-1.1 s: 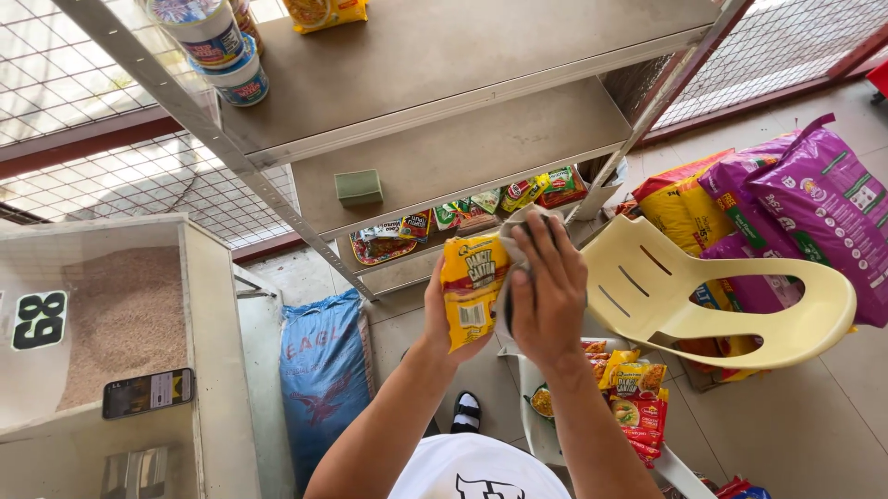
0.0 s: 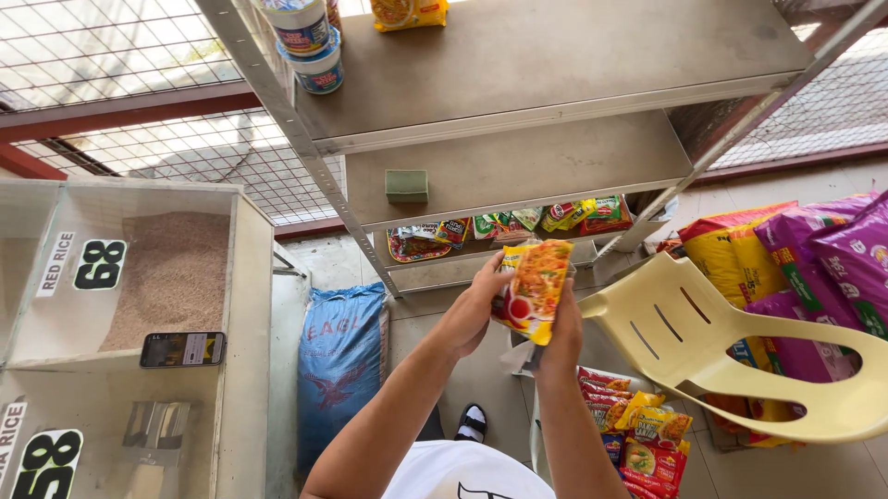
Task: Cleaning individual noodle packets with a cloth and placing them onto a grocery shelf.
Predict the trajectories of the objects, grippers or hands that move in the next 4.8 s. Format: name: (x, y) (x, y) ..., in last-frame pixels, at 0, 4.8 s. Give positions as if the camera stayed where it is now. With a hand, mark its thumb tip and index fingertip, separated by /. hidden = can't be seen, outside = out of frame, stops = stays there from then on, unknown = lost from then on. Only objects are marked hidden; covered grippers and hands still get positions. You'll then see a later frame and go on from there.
left hand: (510, 271)/(501, 253) (674, 409)/(676, 385)

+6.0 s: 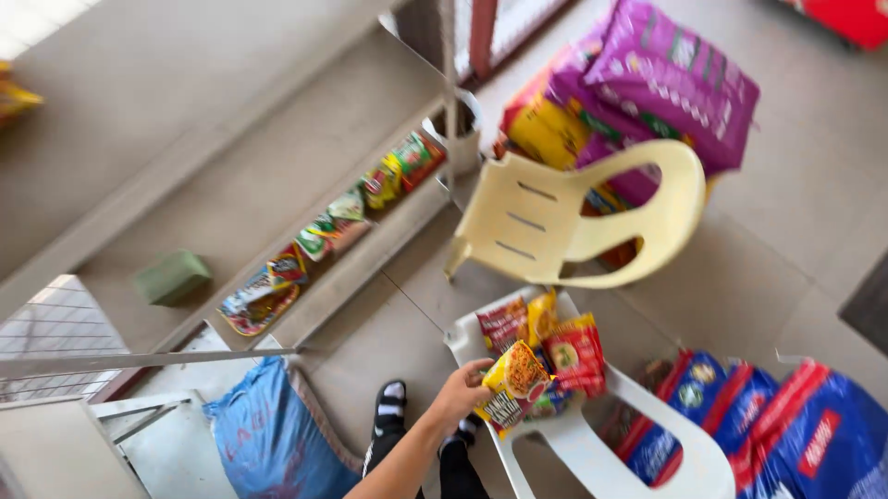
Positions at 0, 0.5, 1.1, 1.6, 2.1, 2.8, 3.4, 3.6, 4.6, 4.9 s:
yellow Pancit Canton noodle packet: (512, 385) (401, 369) (184, 407) (101, 393) (149, 379) (122, 326) (140, 285) (190, 323) (216, 289) (186, 238)
gray cleaning cloth: hidden (628, 351) (156, 412) outside outside outside (75, 339) (122, 275) (147, 242) (84, 326)
left hand: (489, 393)/(491, 366) (356, 414)/(382, 341) (108, 354)/(196, 299) (36, 355)/(122, 318) (110, 354)/(161, 341) (52, 338)/(118, 339) (86, 263)/(144, 249) (117, 262)/(170, 234) (140, 250)/(207, 226) (114, 250)/(169, 219)

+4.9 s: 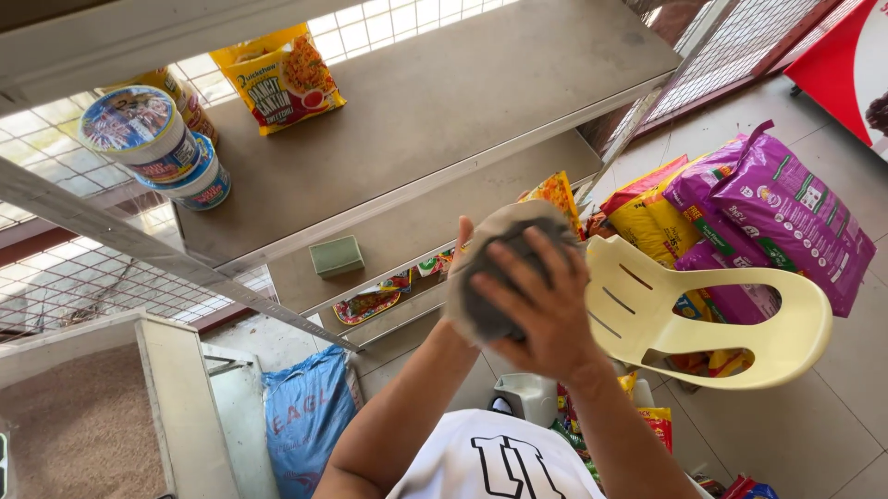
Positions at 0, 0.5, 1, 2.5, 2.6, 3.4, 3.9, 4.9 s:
yellow Pancit Canton noodle packet: (527, 229) (510, 236) (502, 238) (521, 239) (520, 240) (474, 251) (426, 267) (352, 291)
gray cleaning cloth: (511, 273) (523, 271) (531, 278) (529, 287) (509, 305) (460, 321) (401, 332) (403, 273)
left hand: (463, 220)/(533, 213) (450, 217)/(530, 211) (437, 225)/(522, 227) (453, 225)/(529, 222) (452, 223)/(533, 223) (401, 238)/(478, 234) (358, 252)/(426, 255) (282, 267)/(360, 248)
right hand: (489, 322)/(490, 264) (492, 318)/(500, 263) (490, 333)/(498, 278) (502, 346)/(486, 305) (493, 363)/(473, 324) (444, 372)/(427, 331) (383, 386)/(368, 345) (370, 325)/(359, 282)

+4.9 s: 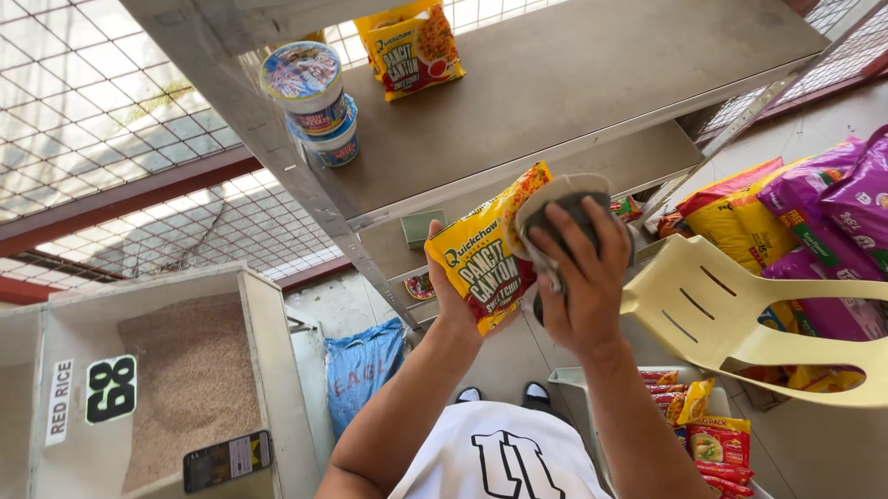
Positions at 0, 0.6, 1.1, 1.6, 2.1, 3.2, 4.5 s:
yellow Pancit Canton noodle packet: (497, 252) (554, 224) (652, 217) (718, 276) (753, 293) (681, 309) (599, 283)
gray cleaning cloth: (572, 233) (577, 275) (671, 272) (839, 242) (877, 253) (792, 265) (576, 335)
left hand: (431, 224)/(510, 211) (477, 224)/(556, 203) (562, 218)/(664, 183) (650, 245)/(741, 227) (689, 246)/(779, 233) (612, 263)/(700, 263) (535, 265)/(603, 265)
right hand: (532, 281)/(522, 240) (567, 327)/(538, 294) (658, 324)/(630, 287) (821, 282)/(805, 239) (862, 280)/(836, 236) (746, 293)/(742, 252) (526, 386)/(556, 316)

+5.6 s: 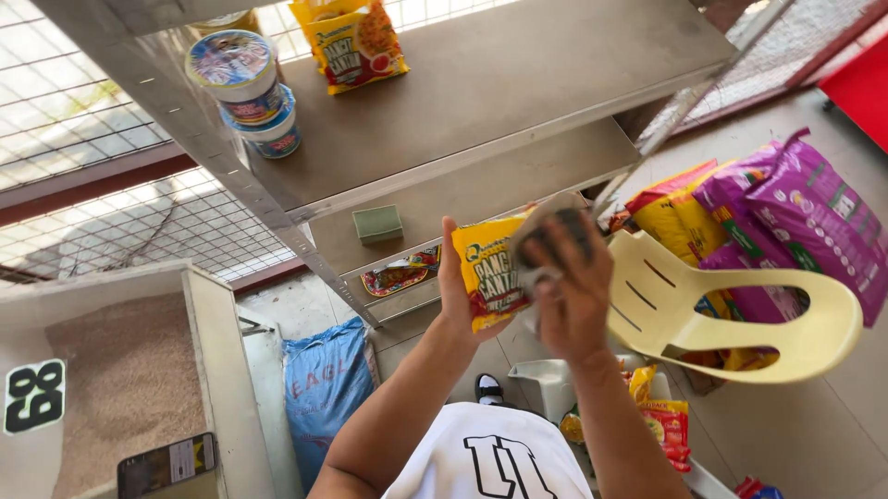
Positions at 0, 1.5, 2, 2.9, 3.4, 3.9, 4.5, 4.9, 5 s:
yellow Pancit Canton noodle packet: (499, 270) (621, 257) (597, 223) (514, 244) (515, 260) (514, 277) (511, 261) (544, 254) (570, 249)
gray cleaning cloth: (555, 247) (673, 250) (628, 269) (568, 244) (572, 284) (581, 320) (523, 331) (612, 298) (582, 321)
left hand: (443, 217)/(529, 203) (554, 233)/(647, 193) (531, 240)/(588, 224) (489, 220)/(545, 213) (475, 228)/(544, 234) (463, 231)/(549, 249) (446, 229)/(516, 243) (486, 219)/(579, 228) (503, 218)/(592, 227)
right hand: (535, 281)/(520, 245) (669, 298)/(630, 263) (622, 318)/(586, 281) (541, 284)/(535, 241) (539, 327)/(539, 284) (558, 356)/(561, 307) (508, 382)/(506, 336) (592, 351)/(592, 302) (568, 369)/(560, 321)

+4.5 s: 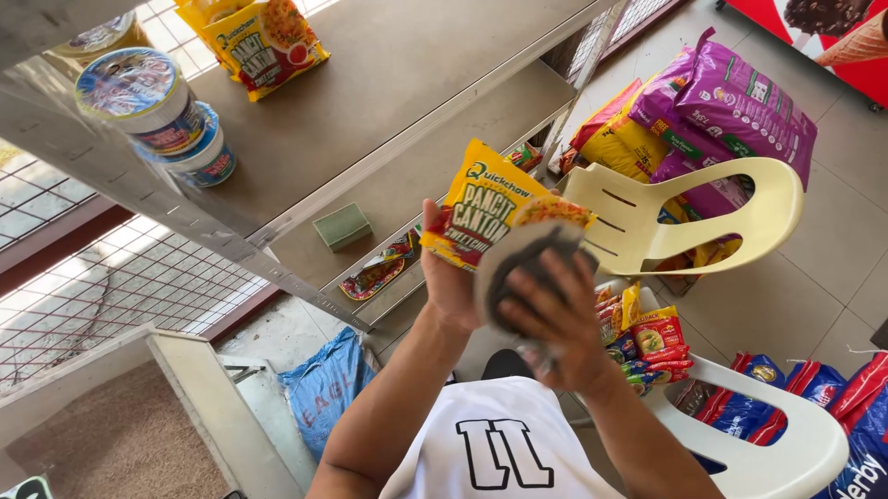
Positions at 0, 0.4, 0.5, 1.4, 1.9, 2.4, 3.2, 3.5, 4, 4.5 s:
yellow Pancit Canton noodle packet: (499, 218) (529, 201) (551, 190) (634, 215) (629, 239) (645, 243) (600, 179) (556, 226) (517, 229) (505, 182)
gray cleaning cloth: (533, 280) (609, 222) (586, 253) (749, 177) (725, 174) (729, 186) (620, 233) (611, 158) (563, 165) (556, 183)
left hand: (426, 205)/(501, 198) (463, 183)/(556, 166) (479, 178)/(567, 163) (592, 194)/(650, 180) (596, 216)/(639, 194) (607, 227)/(646, 200) (583, 269)/(583, 214) (526, 208)/(561, 185) (489, 180)/(538, 164) (477, 175)/(535, 158)
right hand: (534, 333)/(517, 291) (606, 277)/(589, 232) (586, 302)/(564, 261) (734, 209)/(716, 163) (707, 214)/(685, 170) (726, 224)/(688, 187) (626, 275)/(590, 240) (606, 195)/(579, 162) (553, 219)/(528, 185) (548, 238)/(528, 196)

